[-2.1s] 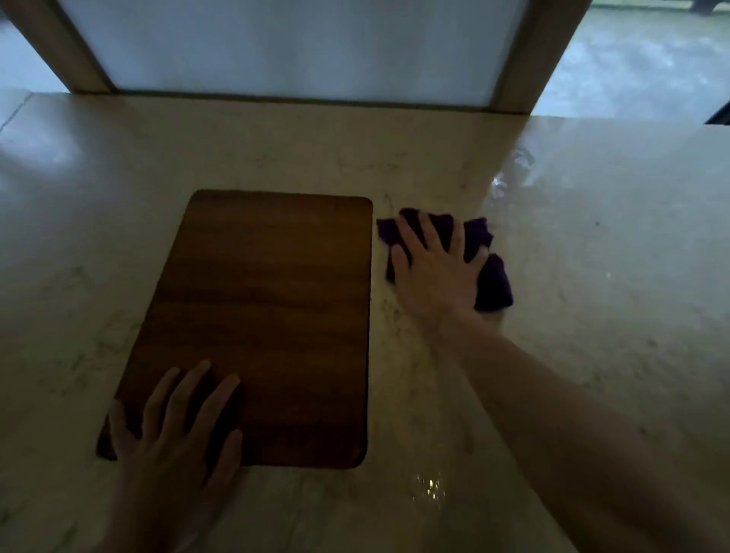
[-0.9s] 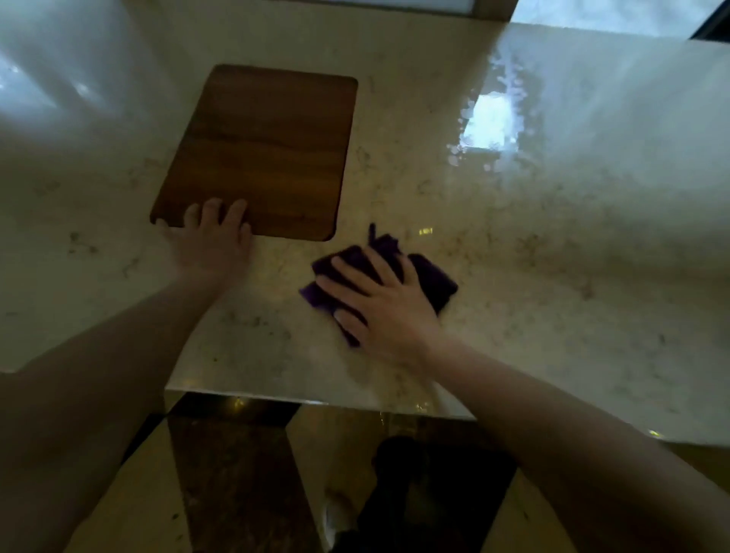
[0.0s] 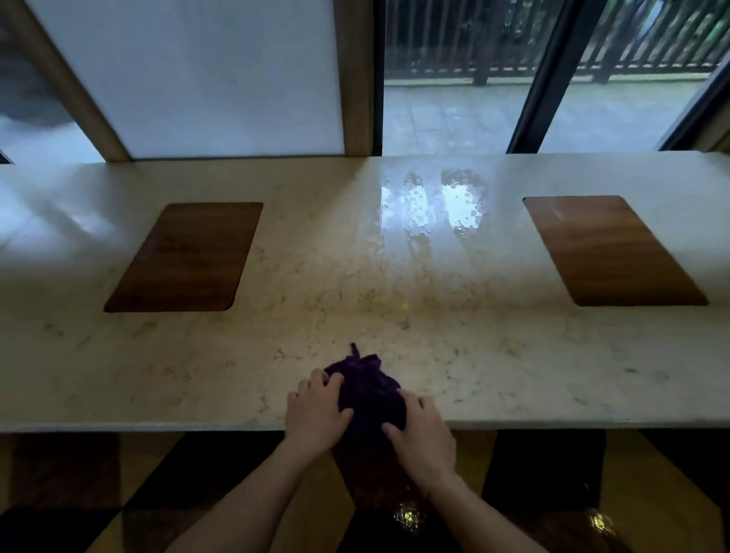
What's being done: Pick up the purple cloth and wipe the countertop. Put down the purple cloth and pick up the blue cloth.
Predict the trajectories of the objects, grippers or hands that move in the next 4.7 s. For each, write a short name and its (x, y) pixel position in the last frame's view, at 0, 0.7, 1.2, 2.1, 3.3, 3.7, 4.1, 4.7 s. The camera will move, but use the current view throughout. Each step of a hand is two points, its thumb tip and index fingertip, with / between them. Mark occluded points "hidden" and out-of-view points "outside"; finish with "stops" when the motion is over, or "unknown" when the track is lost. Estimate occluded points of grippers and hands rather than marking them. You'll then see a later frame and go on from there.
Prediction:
purple cloth: (365, 397) (432, 447) outside hidden outside outside outside outside
left hand: (352, 406)/(344, 377) (426, 458)/(416, 385) (654, 498)/(664, 468) unknown
right hand: (385, 421)/(395, 392) (451, 437)/(440, 414) outside unknown

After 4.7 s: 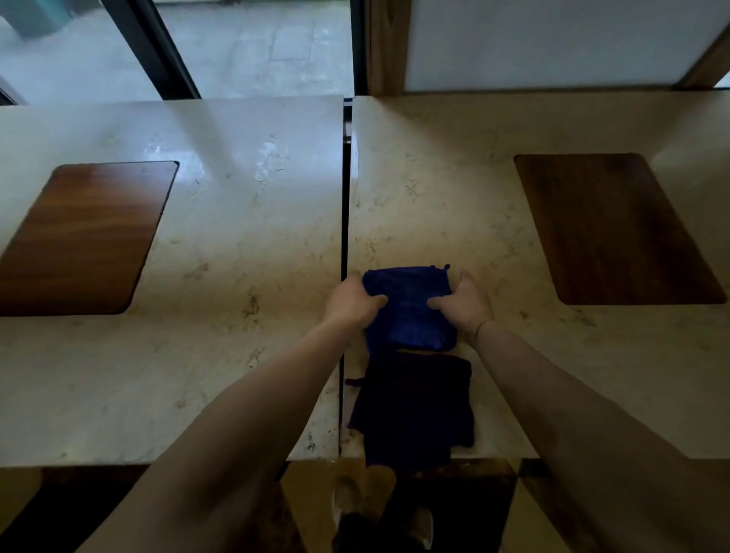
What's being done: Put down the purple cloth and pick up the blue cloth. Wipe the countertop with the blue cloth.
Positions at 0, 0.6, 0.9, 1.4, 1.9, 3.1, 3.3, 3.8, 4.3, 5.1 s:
blue cloth: (408, 308) (406, 276) (351, 254) (239, 297) (258, 353) (290, 405) (291, 379) (303, 275) (319, 138) (265, 179)
left hand: (383, 296)/(364, 278) (361, 253)/(364, 233) (278, 224)/(288, 188) (149, 273)/(155, 238) (189, 324)/(194, 298) (150, 344)/(149, 321) (146, 322)/(145, 298) (157, 295)/(161, 270) stops
right hand: (432, 301)/(449, 285) (435, 258)/(443, 247) (397, 218)/(406, 199) (279, 260)/(283, 231) (296, 324)/(303, 299) (236, 420)/(258, 370) (240, 386)/(265, 341) (258, 272)/(281, 243) (284, 136)/(303, 120) (230, 182)/(238, 163)

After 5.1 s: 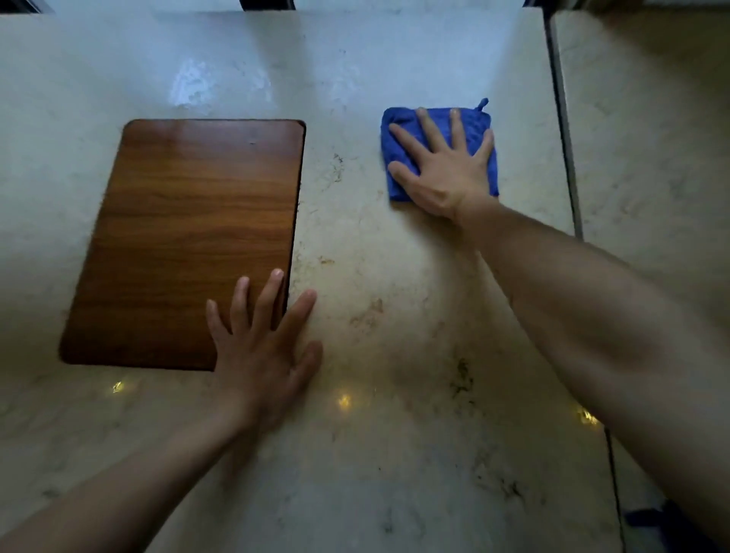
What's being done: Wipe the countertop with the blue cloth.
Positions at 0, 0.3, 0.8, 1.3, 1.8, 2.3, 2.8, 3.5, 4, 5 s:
blue cloth: (439, 154) (434, 363) outside (366, 305) (389, 45) (338, 72) (302, 384) (165, 508) (221, 323) (245, 185)
left hand: (319, 338)/(308, 295) (317, 342)/(310, 296) (247, 289)/(245, 258) (224, 287)/(224, 251) (227, 283)/(227, 250) (228, 289)/(227, 250) (223, 284)/(227, 249) (55, 278)/(63, 244) (61, 283)/(69, 249) (57, 274)/(72, 249)
right hand: (395, 161)/(398, 126) (385, 381)/(393, 327) (314, 541)/(335, 479) (313, 295)/(326, 250) (347, 48)/(360, 23) (298, 84)/(296, 55) (256, 386)/(266, 331) (130, 474)/(160, 420) (183, 298)/(202, 254) (202, 200)/(232, 171)

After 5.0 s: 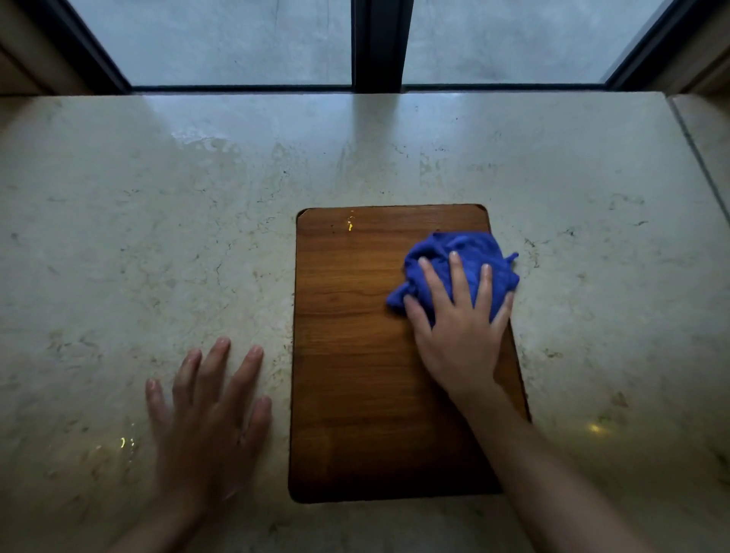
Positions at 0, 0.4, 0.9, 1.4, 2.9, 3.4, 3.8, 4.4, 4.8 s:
blue cloth: (456, 279) (442, 117) (372, 153) (419, 542) (335, 103) (271, 209) outside outside (200, 391)
left hand: (266, 393)/(252, 355) (266, 399)/(254, 350) (264, 400)/(255, 353) (264, 397)/(258, 352) (164, 355)/(154, 303) (154, 345)/(145, 293) (115, 383)/(117, 328) (21, 416)/(30, 346) (25, 413)/(36, 347)
right hand: (410, 297)/(427, 262) (398, 123)/(417, 104) (337, 174)/(341, 151) outside/(379, 505) (290, 98)/(308, 84) (231, 222)/(241, 193) outside outside (144, 382)/(187, 338)

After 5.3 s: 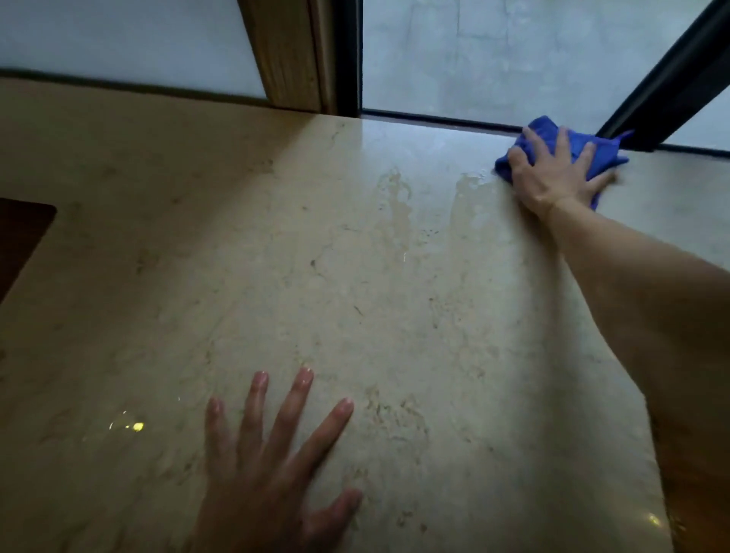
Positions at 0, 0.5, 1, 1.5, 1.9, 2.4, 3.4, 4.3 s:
blue cloth: (559, 162) (486, 234) outside outside (470, 333) (463, 144) outside (377, 240)
left hand: (355, 488)/(340, 404) (354, 484)/(342, 397) (357, 499)/(345, 401) (347, 477)/(339, 396) (327, 469)/(325, 401) (331, 467)/(325, 395) (147, 399)/(163, 340) (133, 347)/(139, 297)
right hand: (515, 152)/(526, 135) (440, 243)/(440, 213) outside outside (421, 319)/(439, 285) (422, 135)/(430, 124) outside (336, 223)/(353, 199)

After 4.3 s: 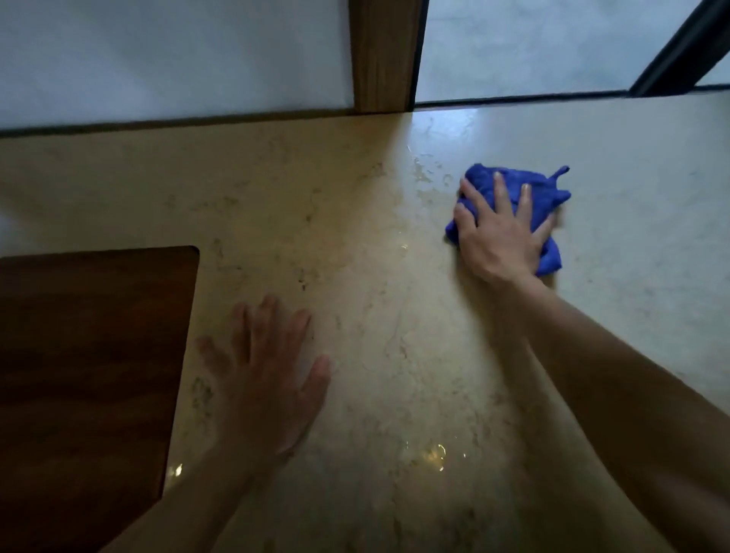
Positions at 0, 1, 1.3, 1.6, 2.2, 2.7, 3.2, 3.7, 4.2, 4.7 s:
blue cloth: (508, 217) outside outside outside (392, 172) (331, 168) outside outside (330, 346) (306, 154)
left hand: (322, 360)/(303, 315) (319, 358)/(304, 309) (280, 369)/(276, 319) (244, 370)/(239, 307) (235, 359)/(218, 296) (230, 358)/(219, 296) (189, 402)/(183, 339) (39, 376)/(24, 325) (38, 375)/(42, 328) (46, 371)/(43, 326)
right hand: (466, 208)/(469, 184) outside outside outside (351, 166)/(360, 148) (291, 189)/(288, 174) outside outside (278, 318)/(303, 286) (274, 179)/(277, 166)

